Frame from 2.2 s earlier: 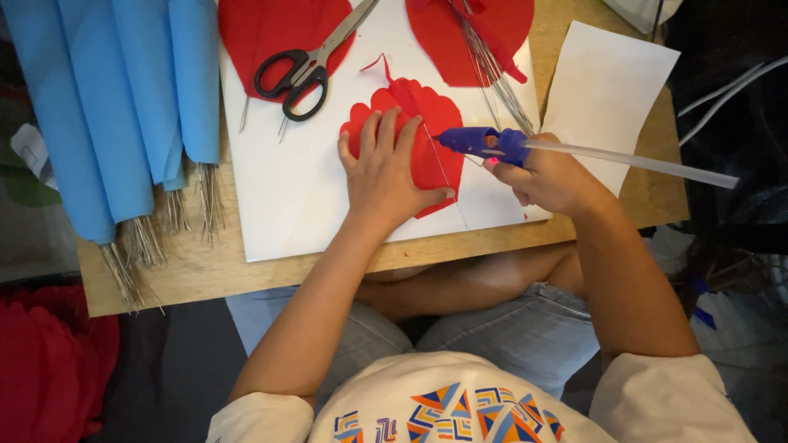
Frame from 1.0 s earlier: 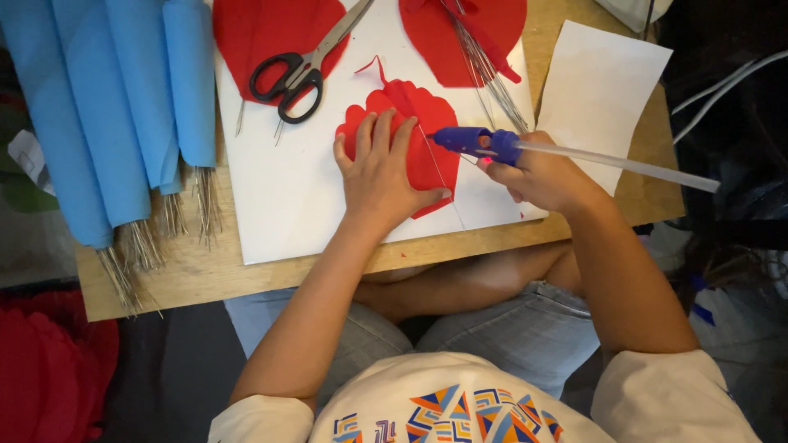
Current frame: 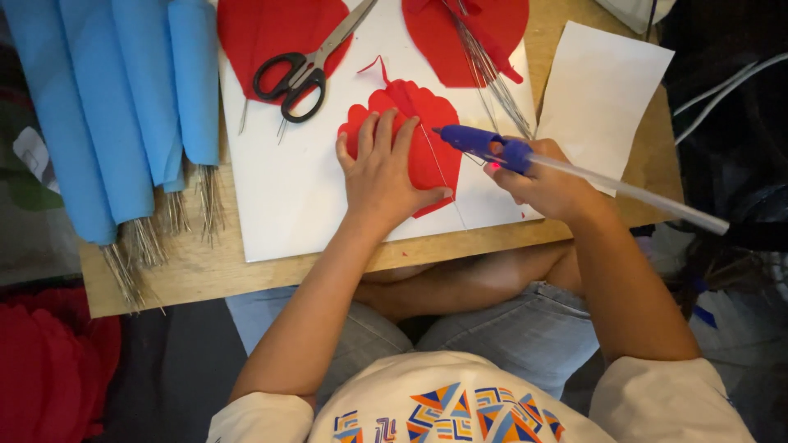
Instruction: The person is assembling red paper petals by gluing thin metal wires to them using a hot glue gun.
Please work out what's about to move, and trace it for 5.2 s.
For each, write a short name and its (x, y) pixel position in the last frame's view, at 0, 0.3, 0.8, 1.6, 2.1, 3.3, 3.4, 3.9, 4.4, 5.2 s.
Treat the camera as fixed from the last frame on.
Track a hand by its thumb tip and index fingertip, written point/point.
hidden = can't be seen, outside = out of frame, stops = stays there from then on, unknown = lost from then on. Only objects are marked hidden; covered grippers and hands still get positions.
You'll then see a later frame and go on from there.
blue hot glue gun: (490, 146) (484, 163) (574, 115) (593, 133) stops
narrow red paper strip: (392, 87) (392, 87) (392, 87) (384, 80) (414, 112) (422, 135) stops
right hand: (491, 176)/(508, 194) (490, 195)/(495, 169) (579, 155)/(591, 121) (383, 85)/(398, 64) (427, 111)/(443, 99) (447, 182)/(452, 179) (447, 182)/(452, 179) (461, 177)/(448, 167) (453, 172)/(463, 155) (453, 141)/(434, 128)

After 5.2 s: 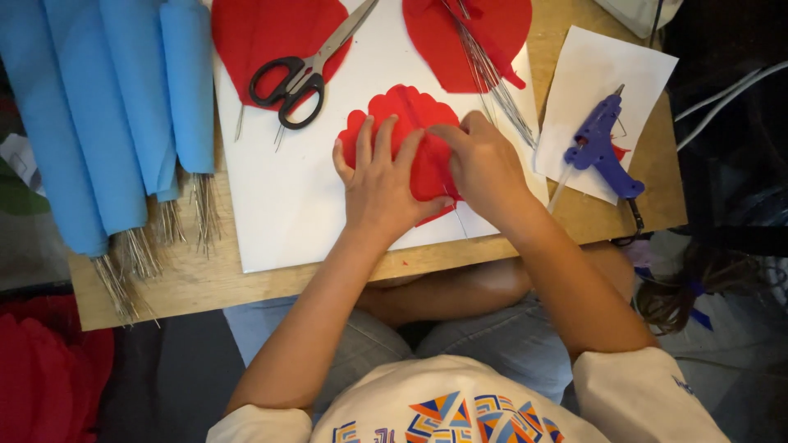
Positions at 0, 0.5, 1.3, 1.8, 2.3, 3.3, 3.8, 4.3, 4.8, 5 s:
left hand: (445, 201)/(420, 135) (449, 200)/(414, 134) (447, 200)/(419, 140) (445, 202)/(409, 130) (449, 201)/(418, 132) (453, 204)/(427, 158) (440, 188)/(421, 152) (444, 193)/(406, 131) (442, 183)/(418, 135) (442, 186)/(424, 141)
right hand: (456, 148)/(437, 135) (451, 163)/(433, 148) (451, 166)/(434, 150) (441, 138)/(423, 128) (462, 185)/(441, 165) (619, 281)/(626, 264) (618, 299)/(621, 281) (641, 336)/(643, 322) (590, 276)/(582, 256) (590, 262)/(583, 250)

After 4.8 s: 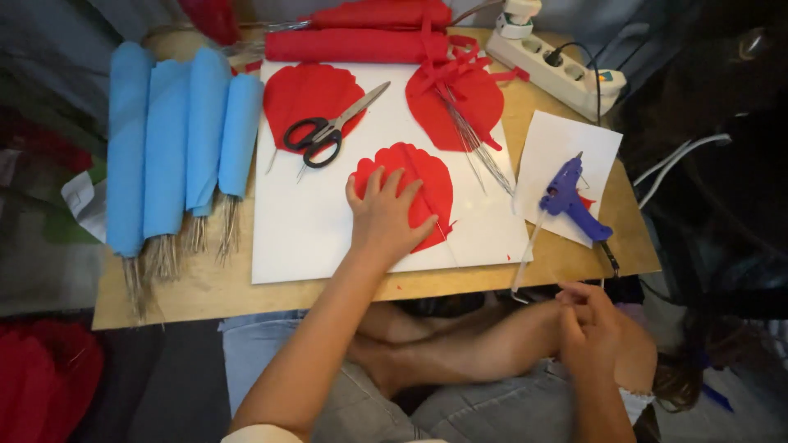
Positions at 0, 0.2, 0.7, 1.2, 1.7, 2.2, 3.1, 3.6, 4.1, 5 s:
left hand: (435, 217)/(416, 180) (435, 221)/(421, 186) (428, 203)/(425, 177) (398, 169)/(410, 164) (423, 178)/(428, 165) (440, 195)/(442, 179) (439, 184)/(437, 185) stops
right hand: (574, 309)/(563, 289) (573, 299)/(565, 287) (575, 279)/(573, 274) (482, 163)/(474, 149) (456, 185)/(463, 206) (445, 196)/(453, 229) (449, 200)/(434, 257) (452, 196)/(436, 251) stops

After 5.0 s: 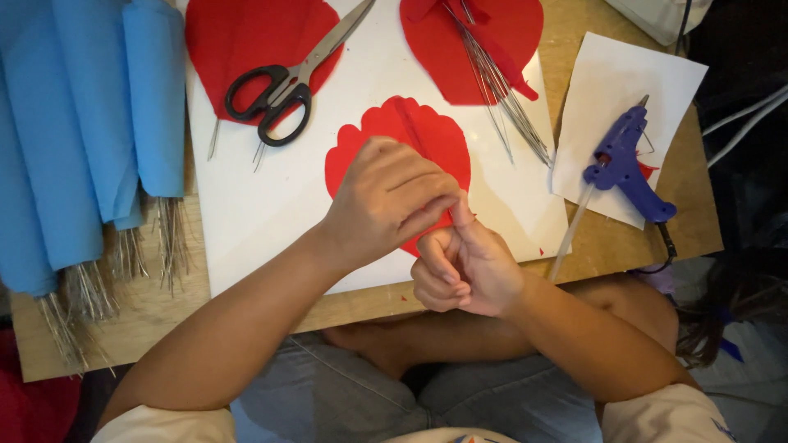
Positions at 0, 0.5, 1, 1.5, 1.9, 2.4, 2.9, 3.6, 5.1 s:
blue hot glue gun: (621, 158) (621, 158) (621, 158) (621, 158) (621, 158) (621, 158) (621, 158) (621, 158) (678, 122)
narrow red paper strip: (416, 140) (416, 140) (416, 140) (416, 140) (434, 172) (413, 101) (407, 120) stops
left hand: (458, 194)/(458, 193) (441, 178)/(444, 174) (402, 200)/(400, 220) (401, 166)/(422, 160) (399, 168)/(418, 165) (406, 139)/(406, 137) (403, 170)/(420, 162) (409, 170)/(417, 169) (406, 174)/(428, 162)
right hand: (467, 198)/(456, 279) (468, 193)/(459, 276) (565, 170)/(565, 219) (490, 243)/(471, 208) (475, 221)/(469, 216) (409, 81)/(410, 90) (507, 119)/(504, 92) (445, 190)/(439, 167) (663, 168)/(713, 139)

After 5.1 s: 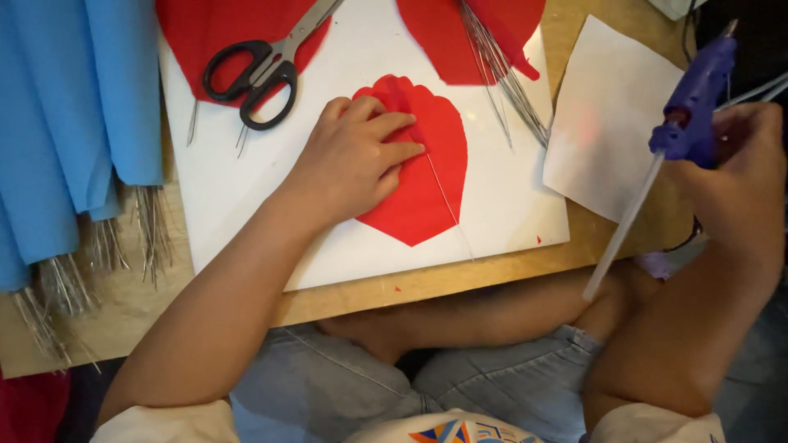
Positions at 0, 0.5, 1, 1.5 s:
blue hot glue gun: (693, 108) (501, 151) (474, 154) (472, 159)
right hand: (668, 155)/(723, 124) (541, 195)/(520, 200) (514, 198)/(504, 217) (512, 201)/(503, 215)

